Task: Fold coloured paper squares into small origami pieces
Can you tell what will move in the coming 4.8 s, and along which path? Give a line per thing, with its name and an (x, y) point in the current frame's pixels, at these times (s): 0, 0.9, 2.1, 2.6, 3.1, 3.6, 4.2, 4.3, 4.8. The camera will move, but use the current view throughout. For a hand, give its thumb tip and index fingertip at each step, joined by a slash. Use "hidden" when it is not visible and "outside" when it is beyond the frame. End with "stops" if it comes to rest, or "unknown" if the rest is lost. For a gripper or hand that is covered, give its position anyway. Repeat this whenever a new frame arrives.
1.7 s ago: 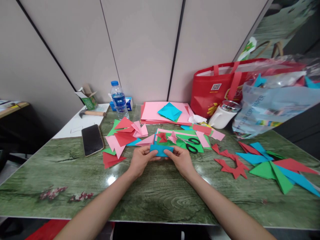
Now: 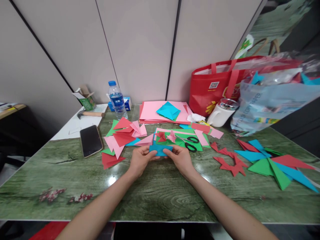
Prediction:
left hand: (159, 152)/(159, 149) (159, 153)/(159, 152) (154, 148)/(152, 147) (159, 154)/(158, 148) (158, 158)/(152, 147) (156, 150)/(150, 139) (160, 153)/(157, 145) (159, 153)/(156, 143) (157, 150)/(158, 150)
right hand: (163, 150)/(165, 153) (160, 155)/(164, 146) (169, 152)/(169, 143) (161, 154)/(163, 147) (160, 155)/(162, 147) (165, 150)/(167, 143) (166, 153)/(162, 151) (163, 156)/(160, 152) (160, 156)/(159, 151)

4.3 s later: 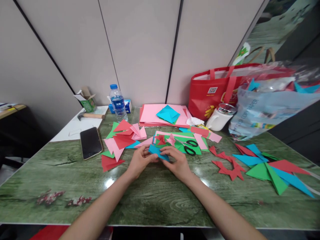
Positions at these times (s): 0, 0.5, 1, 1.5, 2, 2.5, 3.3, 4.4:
left hand: (159, 156)/(156, 147) (157, 153)/(158, 153) (156, 153)/(156, 154) (159, 156)/(160, 155) (159, 156)/(158, 148) (155, 154)/(156, 156) (155, 150)/(158, 145) (156, 153)/(154, 146)
right hand: (163, 159)/(160, 156) (160, 159)/(159, 154) (162, 158)/(162, 152) (157, 160)/(162, 155) (161, 159)/(159, 151) (162, 157)/(161, 152) (165, 152)/(166, 153) (162, 155)/(164, 148)

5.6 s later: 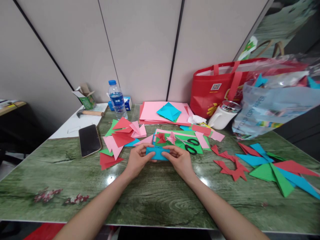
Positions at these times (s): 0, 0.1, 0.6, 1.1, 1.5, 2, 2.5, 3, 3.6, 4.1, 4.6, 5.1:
small blue origami paper: (158, 154) (157, 154) (158, 154) (159, 156) (159, 157) (159, 158) (159, 160) (159, 160) (159, 158) (161, 157) (157, 154) (156, 158)
left hand: (156, 154)/(154, 147) (157, 154)/(154, 147) (156, 153)/(154, 147) (158, 155)/(156, 150) (158, 154)/(157, 151) (157, 155)/(159, 152) (159, 158)/(164, 155) (158, 157)/(163, 154) (157, 156)/(161, 152) (158, 157)/(161, 153) (154, 153)/(157, 149) (157, 156)/(160, 153)
right hand: (163, 153)/(163, 149) (163, 153)/(163, 149) (163, 153)/(163, 150) (162, 155)/(159, 150) (161, 155)/(160, 153) (161, 156)/(160, 152) (160, 158)/(161, 152) (160, 156)/(161, 154) (159, 158)/(161, 149) (157, 163)/(161, 156) (164, 159)/(161, 146) (160, 161)/(159, 160)

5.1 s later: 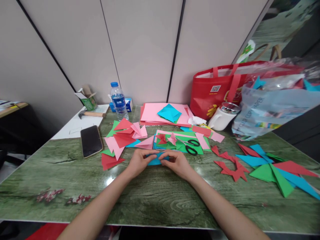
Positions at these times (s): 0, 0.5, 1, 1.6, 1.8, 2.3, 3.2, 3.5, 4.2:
small blue origami paper: (157, 159) (158, 154) (161, 151) (162, 150) (163, 149) (161, 151) (161, 150) (162, 150) (160, 152)
left hand: (158, 157)/(161, 153) (162, 161)/(158, 147) (160, 156)/(158, 142) (157, 151)/(160, 151) (155, 147)/(157, 149) (155, 149)/(157, 144) (158, 155)/(160, 145) (157, 152)/(161, 147) (154, 147)/(154, 141)
right hand: (161, 162)/(160, 160) (161, 159)/(160, 155) (165, 154)/(164, 150) (167, 152)/(165, 145) (167, 151)/(165, 147) (165, 151)/(161, 149) (167, 149)/(162, 150) (164, 154)/(163, 148) (167, 152)/(173, 146)

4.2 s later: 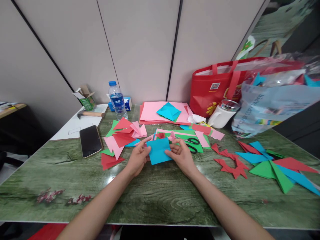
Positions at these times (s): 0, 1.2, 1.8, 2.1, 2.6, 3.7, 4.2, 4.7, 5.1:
left hand: (153, 146)/(153, 140) (159, 156)/(160, 155) (159, 155)/(158, 146) (159, 155)/(158, 149) (160, 155)/(158, 150) (156, 154)/(155, 151) (159, 152)/(161, 144) (154, 150)/(156, 145) (158, 154)/(159, 148)
right hand: (167, 151)/(172, 145) (164, 155)/(162, 149) (161, 157)/(165, 148) (161, 156)/(164, 149) (161, 156)/(164, 149) (164, 156)/(161, 150) (166, 150)/(163, 147) (160, 160)/(157, 156) (162, 154)/(164, 152)

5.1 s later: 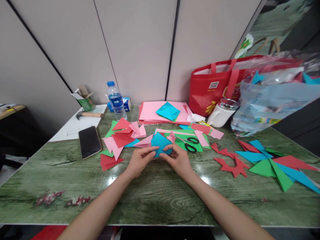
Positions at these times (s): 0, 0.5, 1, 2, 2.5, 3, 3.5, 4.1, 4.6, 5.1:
left hand: (157, 154)/(159, 148) (159, 156)/(159, 148) (159, 156)/(159, 149) (156, 154)/(155, 146) (155, 153)/(154, 143) (153, 149)/(153, 142) (156, 152)/(157, 145) (161, 158)/(159, 145) (160, 157)/(159, 145) (158, 156)/(156, 143)
right hand: (161, 154)/(164, 152) (160, 154)/(164, 151) (160, 154)/(164, 151) (168, 151)/(167, 146) (168, 153)/(160, 150) (161, 157)/(158, 151) (160, 155)/(162, 156) (160, 154)/(165, 155) (161, 154)/(164, 156) (162, 155)/(164, 150)

